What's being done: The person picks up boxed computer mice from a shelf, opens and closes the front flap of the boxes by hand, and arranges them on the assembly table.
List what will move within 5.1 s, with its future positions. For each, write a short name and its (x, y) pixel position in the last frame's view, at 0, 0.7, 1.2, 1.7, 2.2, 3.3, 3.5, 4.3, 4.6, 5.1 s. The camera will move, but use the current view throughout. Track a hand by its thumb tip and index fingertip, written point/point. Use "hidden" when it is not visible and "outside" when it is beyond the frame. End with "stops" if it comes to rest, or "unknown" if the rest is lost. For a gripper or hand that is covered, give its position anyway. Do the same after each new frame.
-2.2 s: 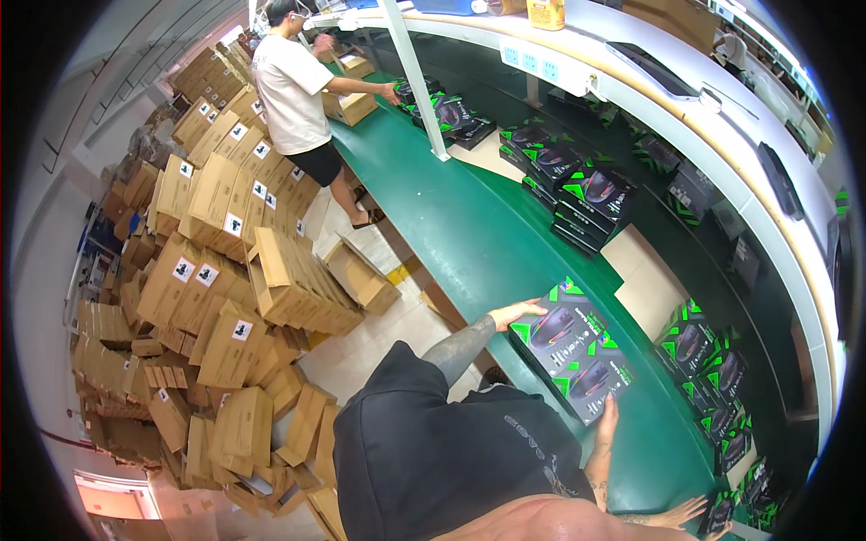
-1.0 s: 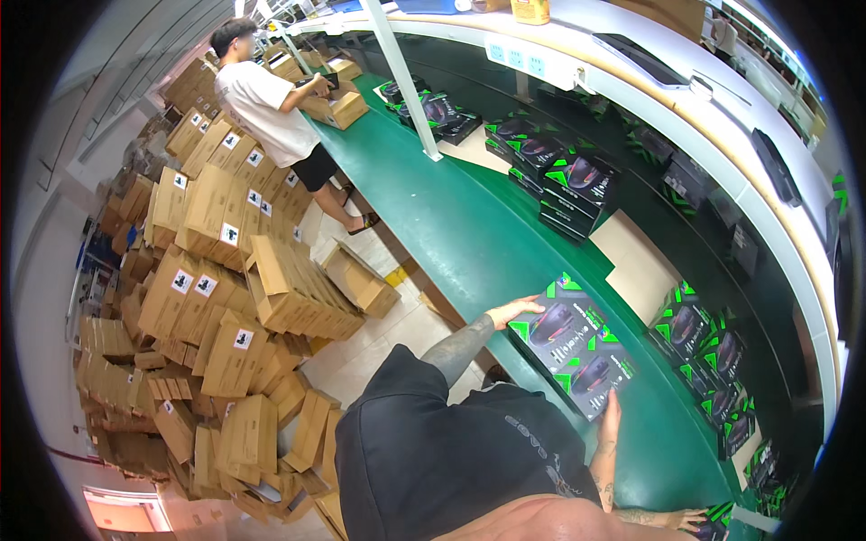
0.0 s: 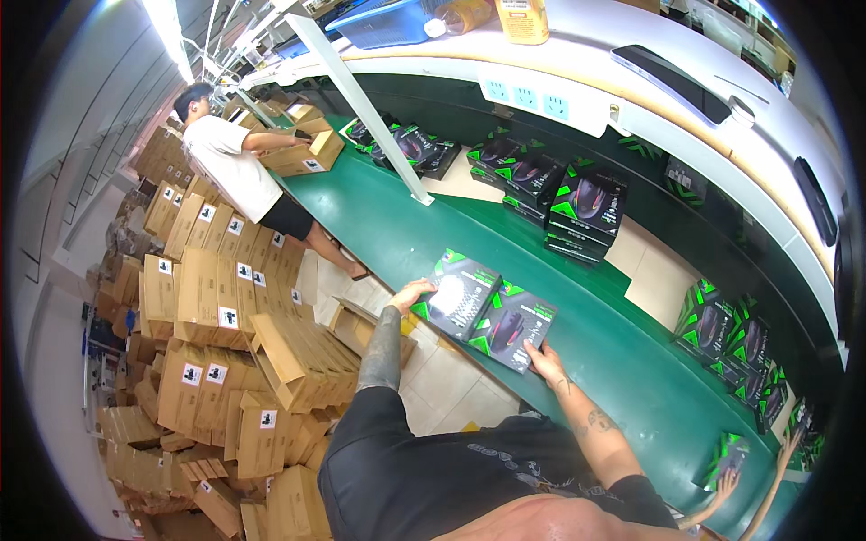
stack of black-green mouse boxes: (513, 326) (572, 374) stops
black-green mouse box: (724, 463) (724, 463) (726, 471) (691, 455) (610, 401) (546, 345) (554, 345) (558, 359) stops
black-green mouse box: hidden hidden hidden hidden hidden hidden hidden (706, 459) (704, 466) (686, 460)
left hand: (440, 286)/(443, 284) (592, 422)/(600, 409) (626, 450)/(617, 429) (612, 427)/(608, 395) (532, 366)/(528, 350) (528, 365)/(523, 334) (535, 367)/(532, 336) (636, 468)/(654, 424) (619, 441)/(635, 398) (612, 435)/(596, 431)
right hand: (531, 342)/(536, 338) (617, 413)/(606, 417) (672, 438)/(667, 437) (632, 445)/(639, 429) (610, 440)/(610, 424) (634, 441)/(626, 439) (633, 443)/(625, 441) (674, 449)/(686, 444) (659, 451)/(667, 436) (641, 474)/(659, 448)

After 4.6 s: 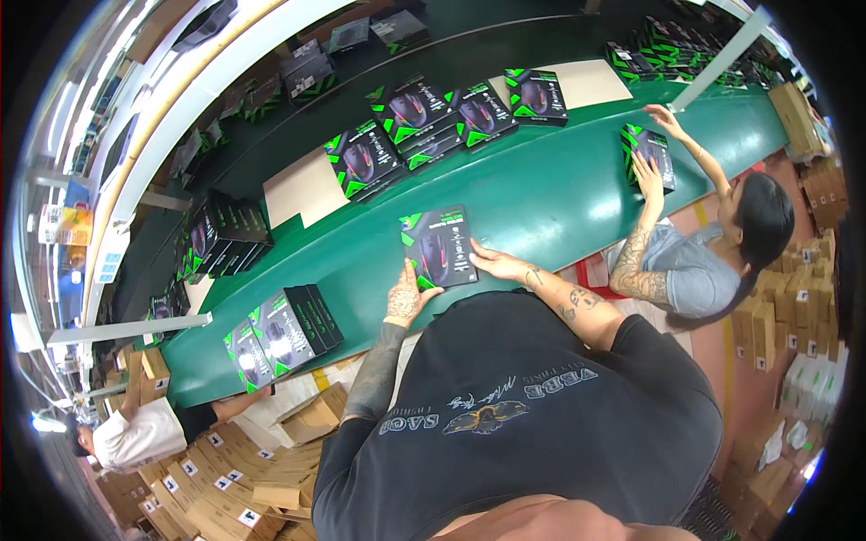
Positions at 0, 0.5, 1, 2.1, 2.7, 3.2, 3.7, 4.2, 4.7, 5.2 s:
black-green mouse box: (438, 249) (449, 254) (443, 255) (242, 380) (238, 359) (240, 360) (232, 370) (263, 351) stops
left hand: (440, 291)/(403, 257) (431, 294)/(431, 302) (442, 298)/(431, 281) (248, 394)/(248, 401) (255, 367)/(263, 390) (255, 372)/(259, 387) (265, 372)/(262, 374) (305, 306)/(276, 316) (446, 286)/(433, 264) unknown
right hand: (469, 258)/(473, 236) (492, 282)/(483, 248) (490, 277)/(482, 247) (489, 252)/(486, 255) (493, 251)/(491, 255) (494, 256)/(493, 257) (487, 256)/(483, 256) (495, 256)/(491, 256) (500, 252)/(497, 254) (503, 249)/(501, 251)

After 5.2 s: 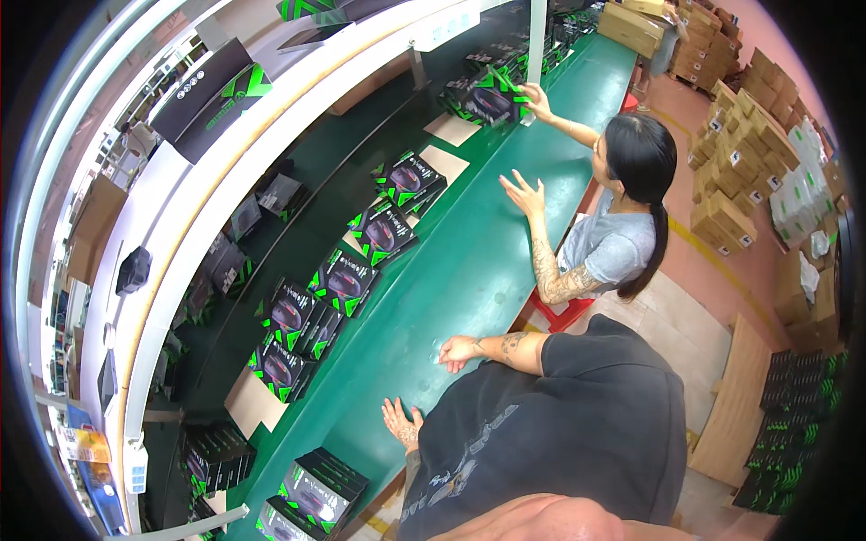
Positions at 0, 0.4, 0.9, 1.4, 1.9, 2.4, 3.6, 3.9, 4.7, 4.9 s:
right hand: (441, 360)/(441, 362) (441, 360)/(442, 361) (443, 356)/(445, 358) (446, 355)/(447, 357) (451, 352)/(451, 355) (453, 348)/(454, 350) (463, 320)/(465, 323) (462, 316)/(463, 319) (466, 327)/(468, 334) (467, 327)/(470, 334)

